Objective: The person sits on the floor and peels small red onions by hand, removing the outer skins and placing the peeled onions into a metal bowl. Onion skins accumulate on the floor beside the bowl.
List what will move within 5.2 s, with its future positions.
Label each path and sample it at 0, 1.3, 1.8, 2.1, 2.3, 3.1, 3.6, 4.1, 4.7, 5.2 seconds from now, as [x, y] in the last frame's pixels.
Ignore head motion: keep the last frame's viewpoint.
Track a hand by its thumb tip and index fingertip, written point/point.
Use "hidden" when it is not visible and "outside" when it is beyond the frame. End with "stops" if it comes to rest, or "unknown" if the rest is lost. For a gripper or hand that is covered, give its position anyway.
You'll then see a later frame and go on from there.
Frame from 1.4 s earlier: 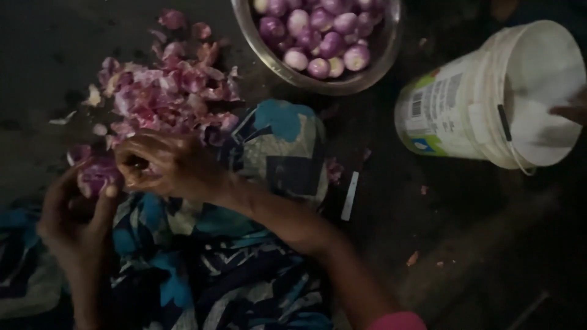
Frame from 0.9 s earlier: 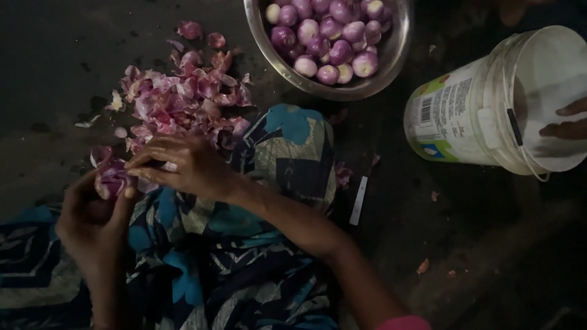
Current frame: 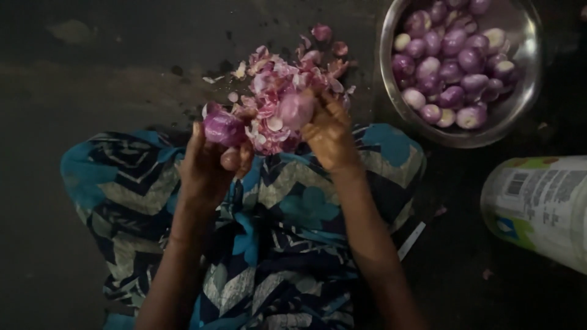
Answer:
purple onion: [224, 128] [220, 125] [384, 72] hidden hidden hidden hidden hidden hidden hidden
tiny red onion: [230, 159] [234, 154] [233, 144] [238, 144] [241, 142] [251, 132] [259, 138] [246, 134] [252, 136] [233, 131]
left hand: [193, 121]/[249, 115] [190, 122]/[244, 125] [225, 132]/[238, 124] [244, 141]/[245, 123] [242, 140]/[234, 115] [259, 147]/[245, 115] [267, 149]/[253, 138] [255, 143]/[238, 135] [255, 147]/[246, 120] [227, 131]/[237, 114]
right hand: [316, 114]/[310, 91] [280, 136]/[276, 97] [373, 83]/[384, 54] [445, 66]/[458, 40] [283, 139]/[279, 103] [274, 145]/[270, 115] [274, 145]/[265, 128] [269, 140]/[265, 133] [283, 127]/[283, 122] [296, 118]/[297, 119]

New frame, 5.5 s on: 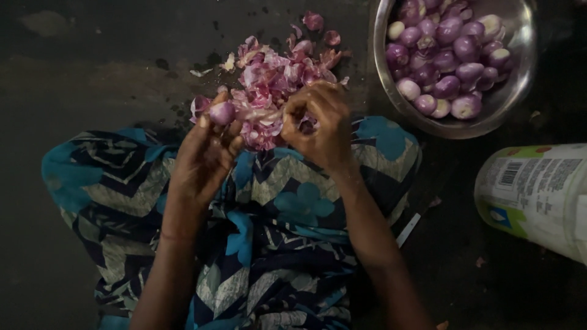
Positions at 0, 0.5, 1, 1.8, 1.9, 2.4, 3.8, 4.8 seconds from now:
tiny red onion: [222, 113] [212, 107] [197, 112] [377, 52] [421, 44] hidden hidden hidden
left hand: [212, 123]/[225, 99] [197, 113]/[212, 87] [174, 108]/[207, 91] [201, 138]/[204, 117] [187, 143]/[189, 124] [182, 136]/[181, 121] unknown
right hand: [288, 113]/[290, 111] [292, 114]/[295, 111] [323, 86]/[326, 84] [363, 67]/[376, 39] [409, 51]/[430, 21] outside outside [286, 128]/[291, 95]

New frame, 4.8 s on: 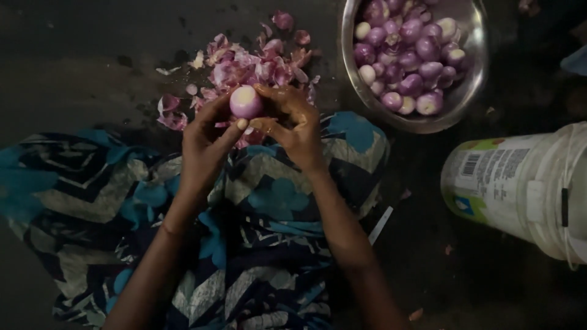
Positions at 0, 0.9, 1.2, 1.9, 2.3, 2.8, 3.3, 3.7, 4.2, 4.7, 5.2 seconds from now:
pale purple onion: [245, 102] [242, 119] [246, 120] [239, 117] [241, 117] [237, 124] [226, 124] [199, 121] [214, 127] [219, 124] [217, 130]
left hand: [242, 121]/[234, 92] [249, 140]/[237, 98] [255, 141]/[239, 101] [249, 136]/[229, 104] [251, 135]/[233, 105] [242, 142]/[230, 109] [226, 136]/[225, 100] [198, 130]/[207, 109] [223, 144]/[208, 113] [218, 139]/[212, 105] [206, 131]/[218, 113]
right hand: [257, 122]/[260, 89] [263, 129]/[262, 110] [269, 124]/[265, 109] [262, 125]/[259, 107] [268, 122]/[264, 110] [262, 127]/[262, 115] [261, 127]/[261, 119] [281, 108]/[281, 100] [233, 140]/[233, 114] [240, 130]/[241, 118] [263, 112]/[264, 105]

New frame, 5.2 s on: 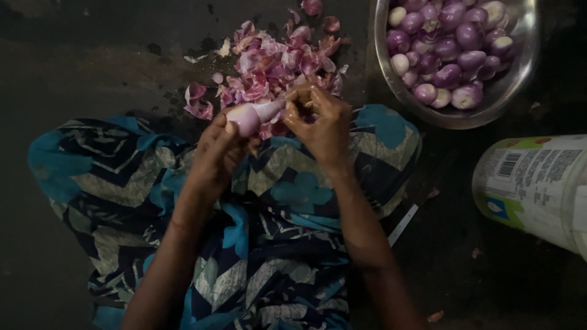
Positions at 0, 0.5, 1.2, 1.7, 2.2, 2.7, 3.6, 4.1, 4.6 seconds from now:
pale purple onion: [242, 120] [227, 106] [192, 87] [187, 85] [219, 106] [223, 107] [190, 101] [200, 109] [215, 136]
left hand: [232, 121]/[243, 103] [211, 106]/[232, 94] [164, 88]/[201, 86] [175, 95]/[180, 59] [212, 114]/[222, 85] [215, 113]/[226, 91] [160, 87]/[211, 86] [169, 92]/[224, 88] [200, 114]/[239, 106]
right hand: [289, 103]/[290, 96] [288, 114]/[288, 106] [285, 131]/[282, 126] [293, 125]/[278, 102] [229, 131]/[240, 99] [232, 135]/[246, 109] [229, 159]/[230, 152] [227, 135]/[238, 105] [282, 89]/[283, 87]

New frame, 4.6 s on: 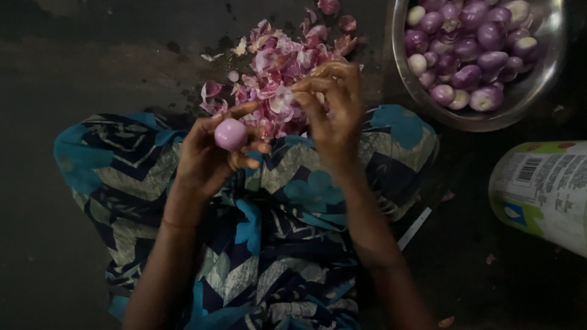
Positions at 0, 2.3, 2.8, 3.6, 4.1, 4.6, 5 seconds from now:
pinkish red onion: hidden hidden hidden outside [317, 69] [278, 102] [278, 104]
right hand: [299, 89]/[299, 87] outside outside outside [317, 94]/[335, 49] [295, 120]/[294, 87] [292, 120]/[292, 86]

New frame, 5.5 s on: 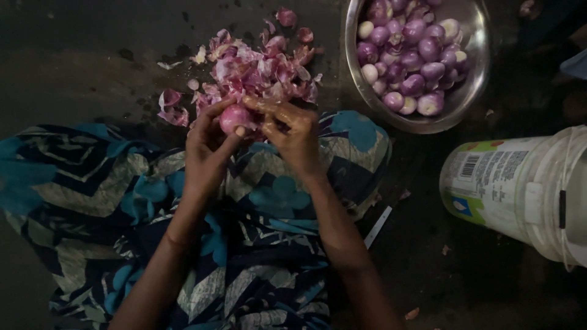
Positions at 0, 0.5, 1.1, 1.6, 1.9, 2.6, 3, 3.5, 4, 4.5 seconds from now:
pinkish red onion: [237, 120] [236, 125] [226, 131] [229, 129] [233, 136] [228, 133] [221, 130] [209, 130] [206, 131] [217, 137]
left hand: [243, 129]/[231, 97] [238, 135]/[232, 106] [210, 125]/[234, 132] [236, 146]/[227, 107] [236, 152]/[232, 115] [234, 150]/[220, 111] [231, 139]/[224, 112] [189, 127]/[218, 113] [188, 132]/[218, 115] [214, 144]/[211, 125]
right hand: [260, 117]/[250, 97] [265, 105]/[267, 99] [238, 150]/[234, 112] [247, 139]/[244, 116] [254, 132]/[250, 124] [248, 132]/[250, 121] [244, 136]/[243, 127] [269, 117]/[272, 104] [269, 114]/[268, 106] [240, 143]/[238, 128]

